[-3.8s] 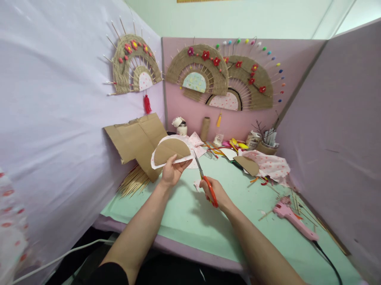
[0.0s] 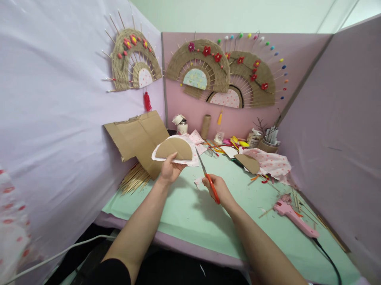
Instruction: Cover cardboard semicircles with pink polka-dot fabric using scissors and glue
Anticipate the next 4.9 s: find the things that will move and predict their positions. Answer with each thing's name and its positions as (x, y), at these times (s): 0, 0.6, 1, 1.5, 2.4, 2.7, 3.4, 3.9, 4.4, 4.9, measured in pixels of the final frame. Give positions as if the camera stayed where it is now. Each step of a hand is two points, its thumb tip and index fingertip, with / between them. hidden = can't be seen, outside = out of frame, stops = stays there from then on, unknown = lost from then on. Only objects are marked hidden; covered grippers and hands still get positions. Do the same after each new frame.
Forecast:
red and yellow scissors: (206, 175) (206, 175) (207, 176) (207, 175) (207, 175) (207, 175) (207, 175) (208, 174) (214, 171) (227, 168)
cardboard semicircle with fabric backing: (174, 150) (176, 151) (176, 151) (176, 151) (177, 152) (177, 152) (178, 153) (178, 153) (181, 154) (196, 164)
left hand: (177, 153)/(179, 146) (179, 155)/(184, 149) (179, 155)/(183, 148) (179, 155)/(183, 149) (179, 156)/(183, 148) (178, 155)/(184, 149) (180, 157)/(183, 152) (179, 157)/(183, 152) (181, 157)/(186, 151) (199, 166)/(204, 162)
right hand: (202, 178)/(206, 185) (202, 179)/(204, 185) (202, 178)/(207, 185) (202, 178)/(205, 185) (202, 179)/(207, 185) (202, 178)/(207, 185) (203, 178)/(205, 184) (203, 178)/(209, 185) (208, 170)/(207, 176) (215, 166)/(216, 170)

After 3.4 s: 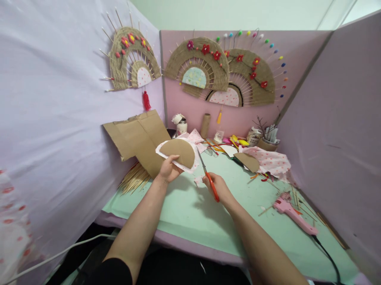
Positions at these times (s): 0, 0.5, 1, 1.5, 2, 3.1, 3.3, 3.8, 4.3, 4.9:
red and yellow scissors: (207, 173) (208, 173) (214, 169) (227, 166) (228, 167) (207, 175) (204, 177) stops
cardboard semicircle with fabric backing: (178, 152) (178, 152) (181, 153) (196, 163) (195, 162) (173, 151) stops
left hand: (179, 156)/(183, 151) (179, 156)/(182, 151) (181, 157)/(186, 150) (199, 165)/(204, 161) (198, 164)/(201, 159) (174, 151)/(178, 145) stops
right hand: (202, 177)/(205, 183) (202, 177)/(209, 184) (207, 169)/(207, 175) (215, 164)/(215, 168) (217, 163)/(218, 168) (201, 173)/(201, 181) (198, 175)/(198, 184) (197, 175)/(199, 186) (198, 175)/(201, 186) (198, 175)/(202, 187)

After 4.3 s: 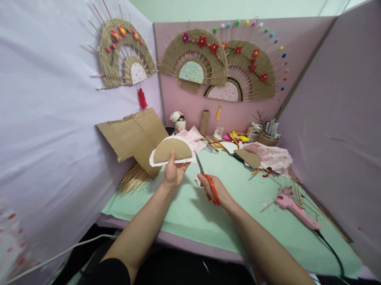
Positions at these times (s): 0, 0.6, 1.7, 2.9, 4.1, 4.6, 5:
red and yellow scissors: (205, 176) (205, 176) (206, 175) (206, 174) (208, 173) (216, 171) (221, 172)
cardboard semicircle with fabric backing: (172, 150) (171, 150) (176, 151) (176, 151) (178, 151) (178, 151) (182, 153)
left hand: (174, 150)/(178, 146) (172, 150)/(177, 146) (176, 151)/(182, 146) (177, 151)/(181, 146) (180, 151)/(184, 147) (178, 152)/(183, 146) (182, 154)/(186, 149)
right hand: (198, 174)/(201, 185) (197, 173)/(203, 186) (200, 172)/(202, 184) (201, 172)/(202, 184) (202, 171)/(206, 184) (209, 171)/(217, 180) (224, 171)/(226, 173)

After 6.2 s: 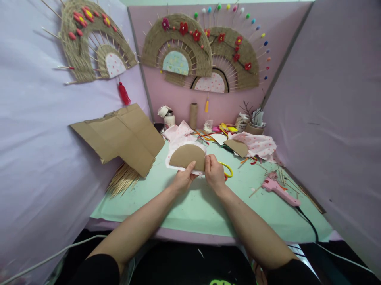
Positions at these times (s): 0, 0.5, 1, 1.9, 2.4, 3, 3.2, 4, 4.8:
red and yellow scissors: (221, 168) (221, 168) (221, 168) (221, 168) (214, 165) (214, 168) (214, 164) (198, 174) (198, 173)
cardboard semicircle with fabric backing: (188, 158) (187, 157) (184, 155) (178, 152) (170, 148) (159, 146) (157, 146) (152, 146) (156, 146)
left hand: (196, 161)/(193, 153) (194, 160)/(193, 154) (188, 156)/(190, 152) (181, 152)/(181, 148) (173, 149)/(172, 145) (160, 146)/(161, 142) (160, 146)/(160, 142) (153, 145)/(152, 142) (157, 146)/(157, 143)
right hand: (206, 156)/(204, 162) (205, 157)/(204, 164) (209, 153)/(205, 162) (204, 154)/(201, 160) (216, 167)/(218, 166) (218, 174)/(220, 174) (213, 168)/(216, 167) (197, 180)/(198, 181) (194, 176)/(198, 180)

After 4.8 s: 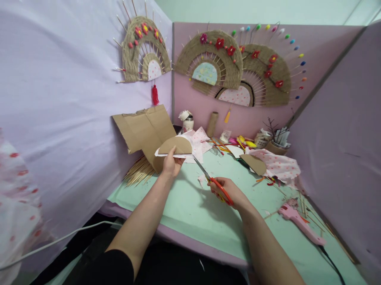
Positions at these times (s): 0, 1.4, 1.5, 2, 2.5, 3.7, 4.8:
red and yellow scissors: (212, 180) (213, 181) (213, 181) (223, 173) (229, 167) (214, 177) (215, 180)
cardboard semicircle with fabric backing: (175, 146) (176, 147) (176, 147) (175, 146) (205, 162) (181, 143) (182, 146)
left hand: (176, 146)/(176, 143) (177, 147)/(178, 144) (177, 147)/(177, 144) (176, 147)/(177, 143) (198, 159)/(205, 157) (181, 148)/(179, 142) (181, 149)/(180, 143)
right hand: (208, 182)/(210, 188) (208, 183)/(212, 186) (208, 183)/(212, 186) (217, 174)/(221, 181) (217, 173)/(225, 173) (209, 182)/(212, 184) (211, 180)/(216, 188)

